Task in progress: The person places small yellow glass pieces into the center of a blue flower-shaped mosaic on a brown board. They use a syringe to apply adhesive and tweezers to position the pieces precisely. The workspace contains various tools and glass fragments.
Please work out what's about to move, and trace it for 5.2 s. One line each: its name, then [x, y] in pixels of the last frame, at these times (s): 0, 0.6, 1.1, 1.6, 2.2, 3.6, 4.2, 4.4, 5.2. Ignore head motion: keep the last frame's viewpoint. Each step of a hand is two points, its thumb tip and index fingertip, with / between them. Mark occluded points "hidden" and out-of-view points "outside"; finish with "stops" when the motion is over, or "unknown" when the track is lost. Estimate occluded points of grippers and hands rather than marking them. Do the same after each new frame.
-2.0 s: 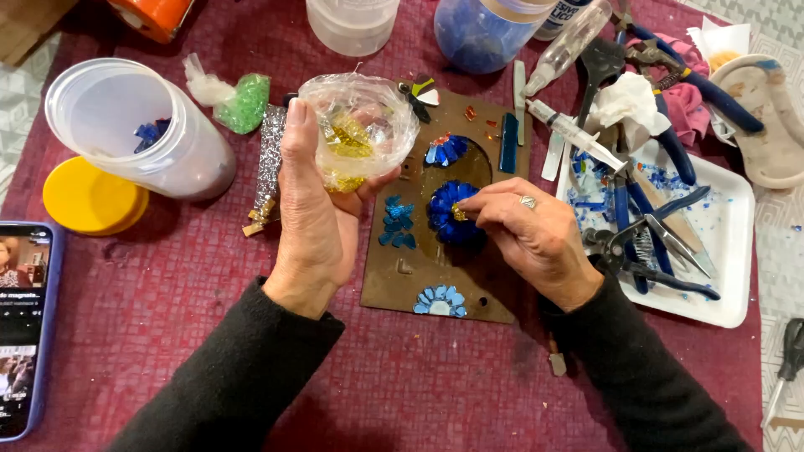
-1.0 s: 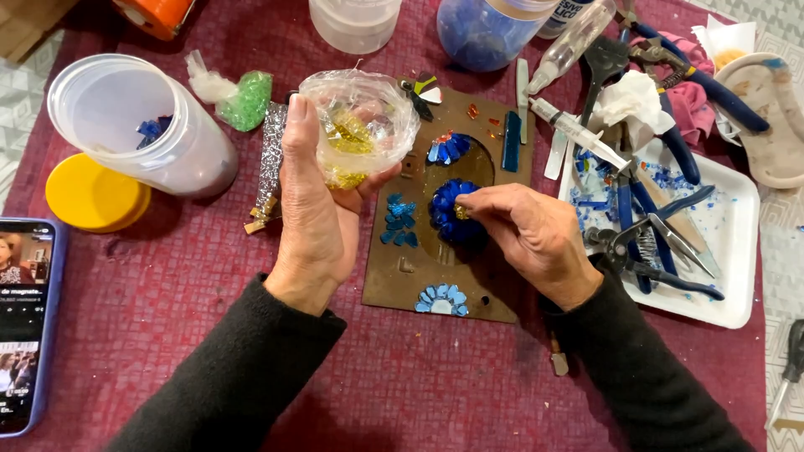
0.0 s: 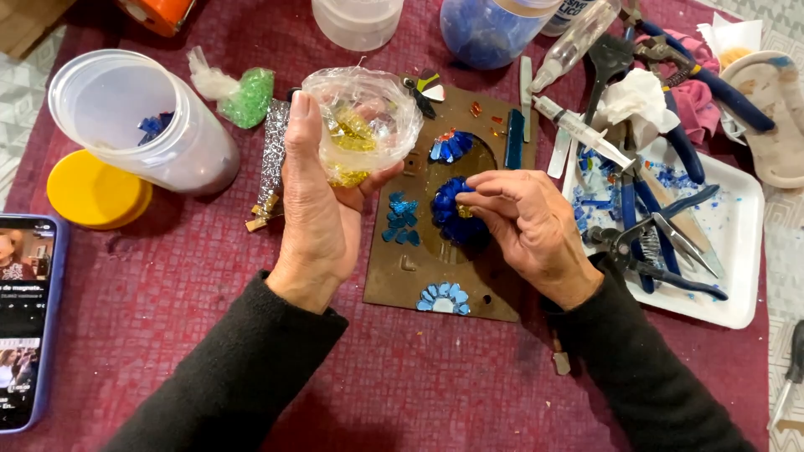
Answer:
clear plastic container of yellow glass bits: [359, 123] [361, 123] [362, 123] [362, 125] [362, 124] [366, 127] [441, 180] [432, 163] [422, 159]
left hand: [292, 94]/[349, 85] [296, 94]/[354, 87] [292, 95]/[349, 88] [293, 97]/[356, 91] [296, 97]/[357, 90] [301, 98]/[362, 93] [411, 164]/[447, 120] [414, 162]/[425, 104] [418, 156]/[417, 106]
right hand: [471, 207]/[477, 186] [503, 190]/[541, 186] [506, 258]/[517, 258] [508, 262]/[506, 250] [508, 256]/[517, 254] [519, 252]/[529, 250] [451, 196]/[469, 188] [439, 187]/[451, 173] [445, 182]/[428, 168]

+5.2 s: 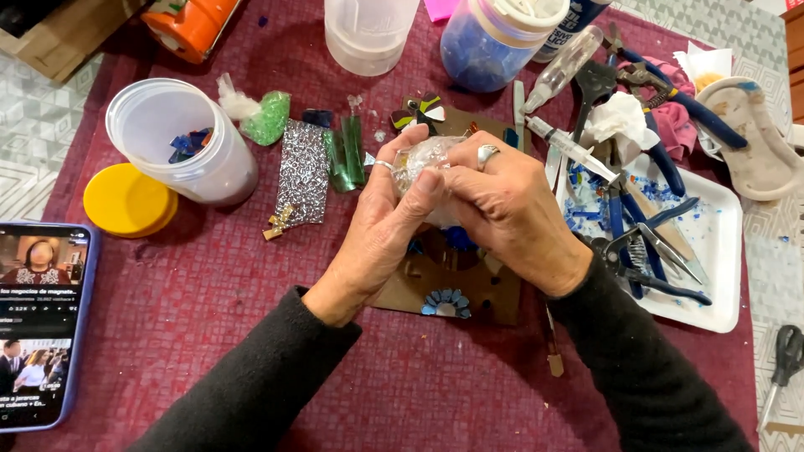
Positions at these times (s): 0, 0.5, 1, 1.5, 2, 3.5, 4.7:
clear plastic container of yellow glass bits: [430, 176] [415, 153] [403, 146] stops
left hand: [428, 173]/[424, 129] [370, 136]/[383, 107] [352, 123]/[371, 101] [353, 124]/[370, 99] [352, 126]/[367, 99] [351, 125]/[368, 98] [342, 132]/[367, 100]
right hand: [450, 197]/[436, 184] [499, 208]/[495, 200] [471, 226]/[467, 214] [472, 225]/[466, 211] [471, 226]/[468, 213] [482, 214]/[484, 188] [501, 253]/[496, 191]

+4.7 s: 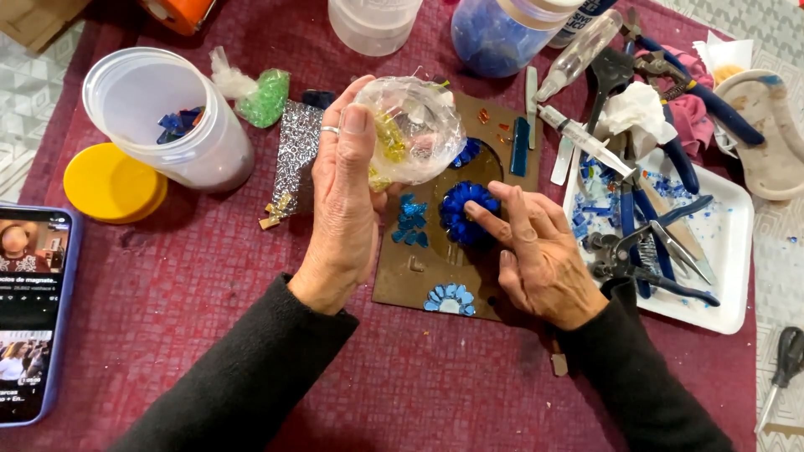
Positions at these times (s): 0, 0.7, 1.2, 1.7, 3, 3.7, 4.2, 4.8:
right hand: [509, 247]/[509, 183] [528, 241]/[556, 173] [525, 249]/[525, 188] [517, 247]/[538, 176] [526, 247]/[543, 175] [526, 245]/[551, 174] [521, 240]/[544, 175] [524, 241]/[550, 171]

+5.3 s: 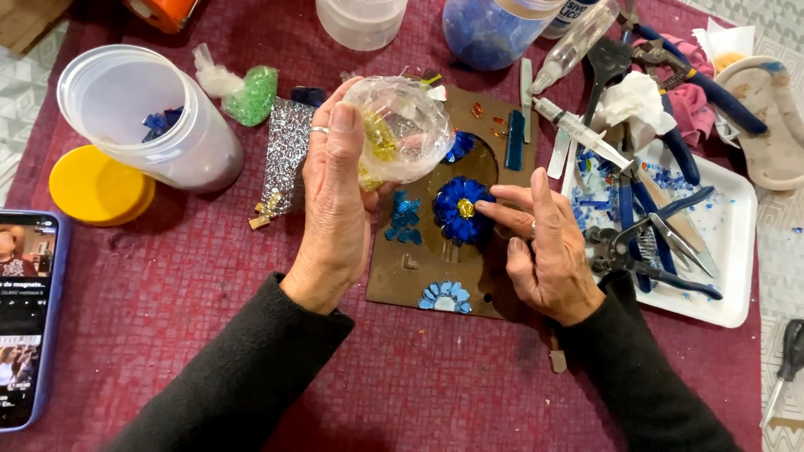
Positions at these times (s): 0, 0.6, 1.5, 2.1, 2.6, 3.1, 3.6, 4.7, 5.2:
clear plastic container of yellow glass bits: [396, 129] [398, 128] [404, 134] [466, 195] [463, 199] [467, 197] [439, 156] [398, 116] [395, 117]
left hand: [338, 102]/[365, 80] [341, 110]/[367, 79] [344, 100]/[376, 83] [454, 197]/[469, 137] [483, 251]/[463, 137] [494, 256]/[469, 141] [454, 182]/[419, 93] [406, 128]/[365, 62] [402, 126]/[363, 63]
right hand: [520, 234]/[540, 165] [523, 235]/[545, 164] [521, 237]/[543, 170] [471, 225]/[455, 194] [468, 226]/[448, 205] [465, 229]/[461, 202] [548, 161]/[571, 142] [490, 193]/[512, 161] [489, 199]/[509, 155]

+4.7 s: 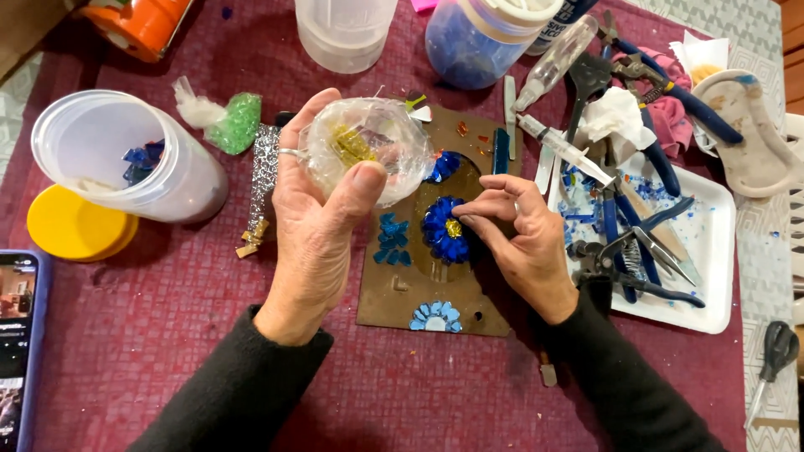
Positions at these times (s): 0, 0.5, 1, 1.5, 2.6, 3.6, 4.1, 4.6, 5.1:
right hand: [468, 215]/[488, 183] [467, 221]/[485, 178] [484, 230]/[504, 158] [488, 233]/[491, 174] [488, 230]/[490, 175] [492, 231]/[500, 174] [494, 235]/[506, 169] stops

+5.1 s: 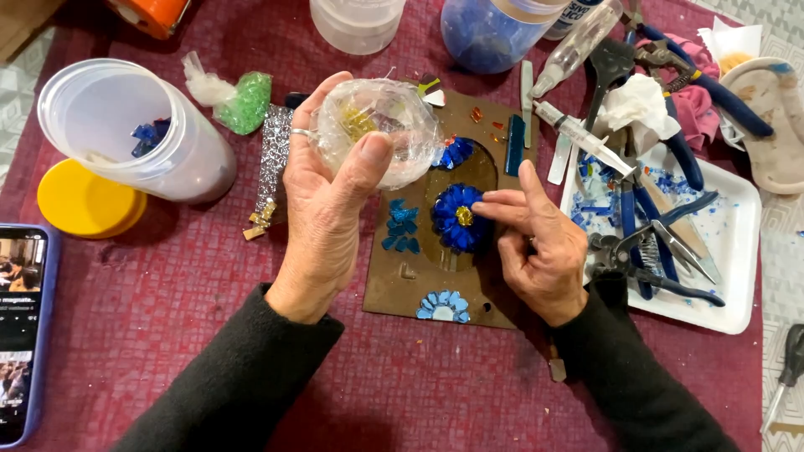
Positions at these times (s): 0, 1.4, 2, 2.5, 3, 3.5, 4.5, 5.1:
clear plastic container of yellow glass bits: [378, 133] [376, 131] [375, 133] [376, 135] [407, 155] [382, 136] stops
left hand: [376, 141]/[344, 78] [375, 140]/[344, 76] [375, 140]/[344, 78] [376, 136]/[348, 81] [412, 160]/[389, 99] [380, 134]/[356, 82] stops
right hand: [517, 222]/[530, 156] [514, 227]/[506, 171] [515, 226]/[505, 172] [516, 231]/[500, 181] [542, 222]/[556, 151] [519, 225]/[526, 229] [494, 232]/[485, 228] [497, 230]/[495, 231]

